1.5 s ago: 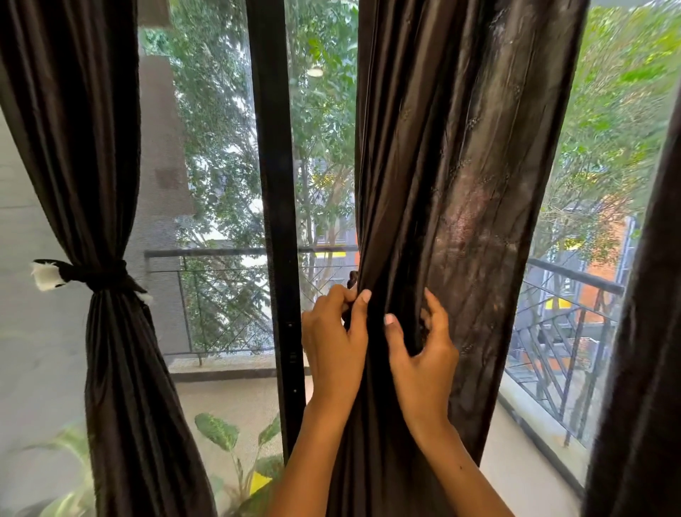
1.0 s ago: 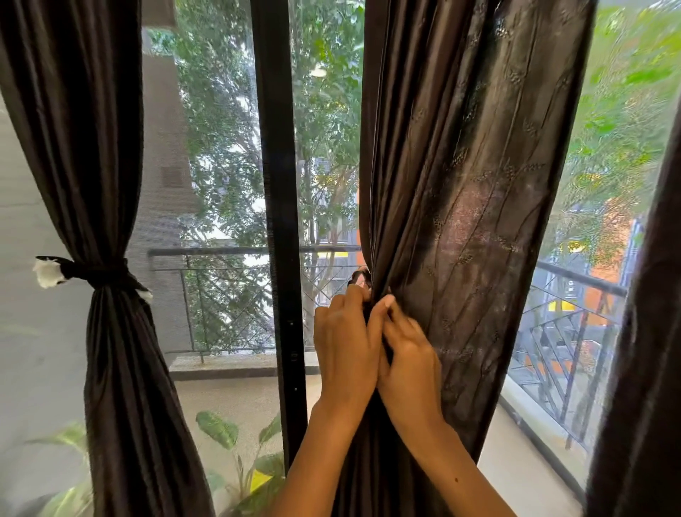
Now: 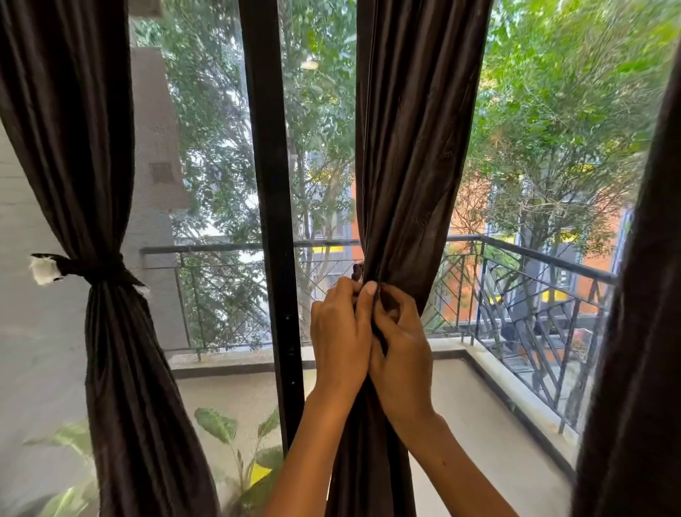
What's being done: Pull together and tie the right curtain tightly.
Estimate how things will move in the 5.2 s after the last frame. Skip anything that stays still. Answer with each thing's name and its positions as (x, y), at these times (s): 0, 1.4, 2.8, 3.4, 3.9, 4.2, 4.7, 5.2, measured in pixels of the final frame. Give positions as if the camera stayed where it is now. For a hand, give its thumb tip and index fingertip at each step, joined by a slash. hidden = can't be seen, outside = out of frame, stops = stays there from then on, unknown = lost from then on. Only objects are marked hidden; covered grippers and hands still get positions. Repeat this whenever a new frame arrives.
dark brown curtain: (402, 235) (390, 228) (405, 232) (393, 229) (392, 217) (396, 223) (413, 222) (410, 224)
brown fabric tieback: (358, 272) (412, 281) (391, 283) (402, 270) (394, 257) (394, 268) (406, 273) (409, 275)
left hand: (375, 282)/(370, 300) (372, 279)/(356, 296) (382, 279)/(375, 284) (378, 270)/(373, 280) (374, 261)/(371, 261) (375, 262)/(370, 262) (377, 266)/(374, 265) (380, 273)/(380, 274)
right hand: (366, 313)/(369, 286) (406, 300)/(415, 280) (371, 327)/(377, 298) (405, 272)/(398, 262) (397, 268)/(392, 247) (394, 275)/(388, 261) (398, 285)/(396, 257) (402, 294)/(417, 267)

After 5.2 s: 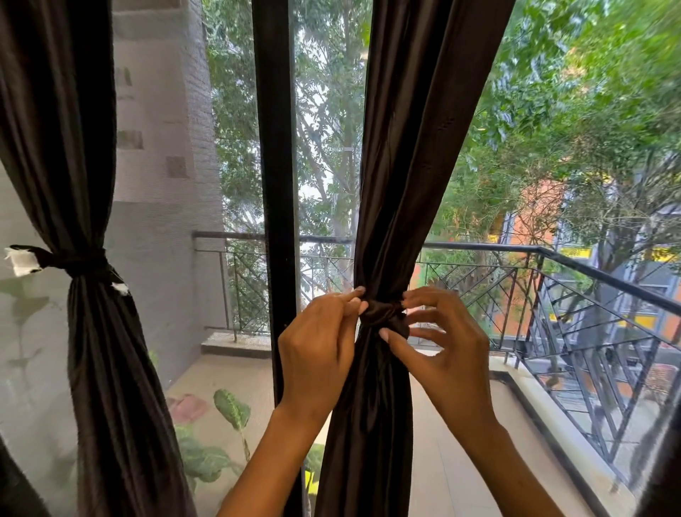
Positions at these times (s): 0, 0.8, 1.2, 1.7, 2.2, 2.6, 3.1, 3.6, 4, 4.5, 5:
dark brown curtain: (389, 250) (384, 257) (394, 262) (411, 264) (421, 258) outside stops
brown fabric tieback: (381, 313) (381, 306) (394, 305) (407, 309) (400, 308) (424, 319) hidden hidden hidden hidden hidden
left hand: (355, 304)/(355, 304) (348, 294)/(343, 305) (385, 300)/(375, 305) (396, 305)/(386, 319) (385, 305)/(384, 301) (527, 333)/(528, 334) outside unknown
right hand: (379, 332)/(401, 302) (416, 325)/(418, 312) (401, 294)/(405, 295) (413, 303)/(416, 301) (419, 304)/(419, 293) (550, 336)/(543, 342) outside unknown

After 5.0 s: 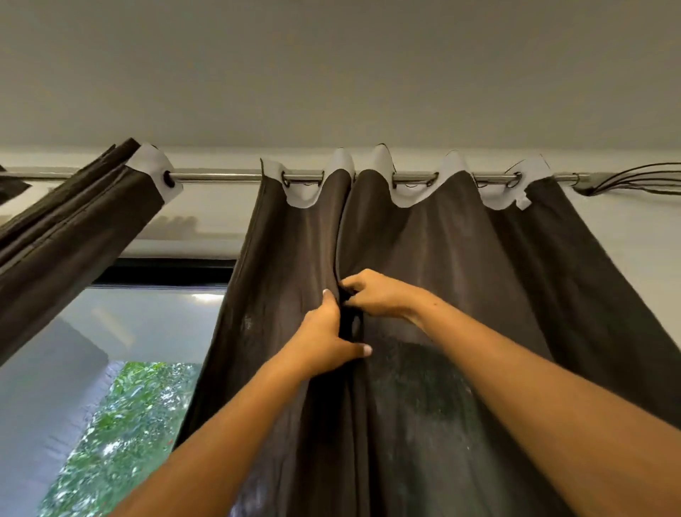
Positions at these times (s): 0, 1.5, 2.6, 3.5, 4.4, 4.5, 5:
dark brown curtain: (415, 346) (413, 316) (343, 374) outside outside outside outside
left hand: (371, 353)/(334, 286) (409, 331)/(410, 276) (308, 430)/(310, 447) unknown
right hand: (342, 301)/(342, 311) (391, 270)/(403, 268) (332, 382)/(318, 357) unknown

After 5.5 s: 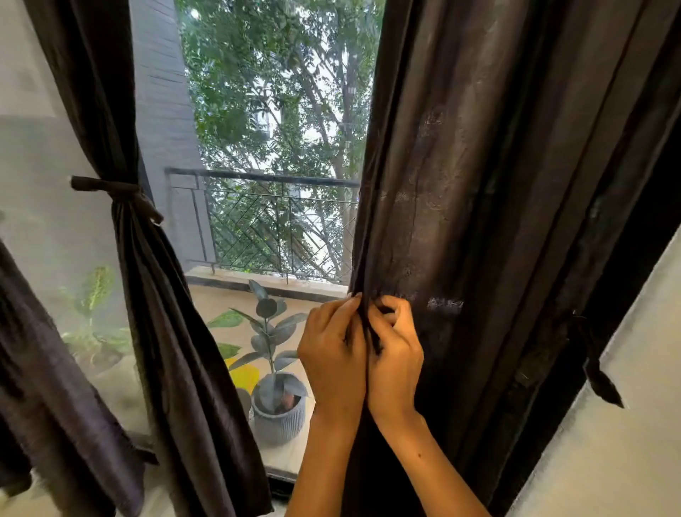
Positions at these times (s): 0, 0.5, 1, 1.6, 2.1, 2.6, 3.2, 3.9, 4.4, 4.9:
dark brown curtain: (473, 245) (477, 244) (500, 243) (500, 239) (478, 245) (470, 234) (467, 238) (478, 244) (476, 244) (465, 274)
left hand: (350, 311)/(355, 296) (364, 303)/(366, 297) (385, 314)/(381, 298) (351, 312)/(359, 303) (370, 310)/(362, 292) (346, 302)/(349, 300) (361, 308)/(358, 291) (362, 317)/(368, 299) (366, 308)/(368, 296) (366, 315)/(377, 302)
right hand: (363, 312)/(358, 305) (421, 299)/(486, 270) (371, 330)/(368, 314) (394, 296)/(431, 266) (361, 352)/(357, 319) (400, 291)/(487, 266) (359, 342)/(357, 312) (392, 328)/(387, 309) (408, 316)/(440, 290) (418, 313)/(430, 309)

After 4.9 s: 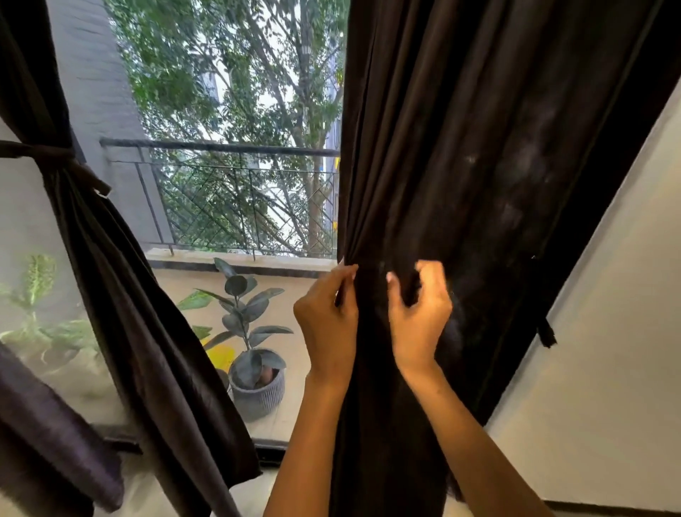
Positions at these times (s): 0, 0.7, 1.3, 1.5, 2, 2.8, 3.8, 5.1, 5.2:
dark brown curtain: (442, 229) (442, 213) (443, 200) (444, 194) (412, 200) (410, 194) (417, 186) (444, 175) (446, 180)
brown fabric tieback: (545, 328) (545, 328) (545, 328) (545, 328) hidden hidden (426, 274) (370, 277) (373, 277)
left hand: (346, 278)/(356, 264) (362, 276)/(364, 262) (385, 275)/(378, 261) (361, 270)/(361, 263) (371, 277)/(374, 261) (366, 271)/(367, 263) (383, 280)/(387, 268) (356, 257)/(343, 253) (364, 257)/(350, 234)
right hand: (397, 272)/(409, 268) (420, 259)/(458, 242) (371, 308)/(373, 266) (395, 276)/(431, 234) (385, 287)/(382, 274) (412, 265)/(423, 257) (412, 273)/(408, 261) (412, 259)/(408, 242) (417, 261)/(411, 245)

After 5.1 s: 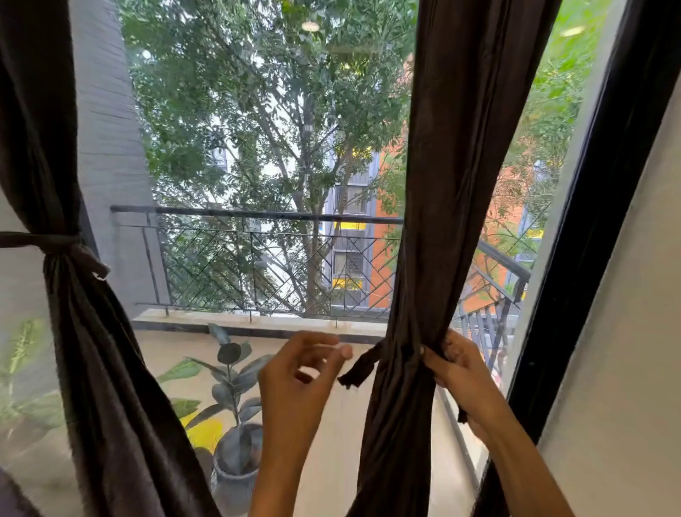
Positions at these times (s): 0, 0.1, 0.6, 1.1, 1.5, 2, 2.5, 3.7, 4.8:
dark brown curtain: (436, 261) (438, 267) (424, 275) (408, 286) (411, 290) (408, 307) (427, 299) (454, 289) (427, 292)
brown fabric tieback: (367, 362) (370, 363) (400, 364) (389, 362) (391, 364) (394, 355) (423, 341) (433, 359) (411, 340)
left hand: (352, 349)/(338, 342) (360, 346)/(345, 320) (381, 373)/(389, 389) (389, 379)/(398, 336) (380, 360)/(386, 359) (364, 349)/(368, 348) (383, 352)/(387, 341) (414, 358)/(420, 348) (377, 331)/(377, 334)
right hand: (409, 345)/(405, 327) (415, 348)/(408, 330) (397, 373)/(411, 361) (401, 403)/(394, 343) (367, 415)/(383, 376) (407, 359)/(405, 347) (440, 330)/(441, 326) (420, 368)/(438, 360) (437, 340)/(433, 332)

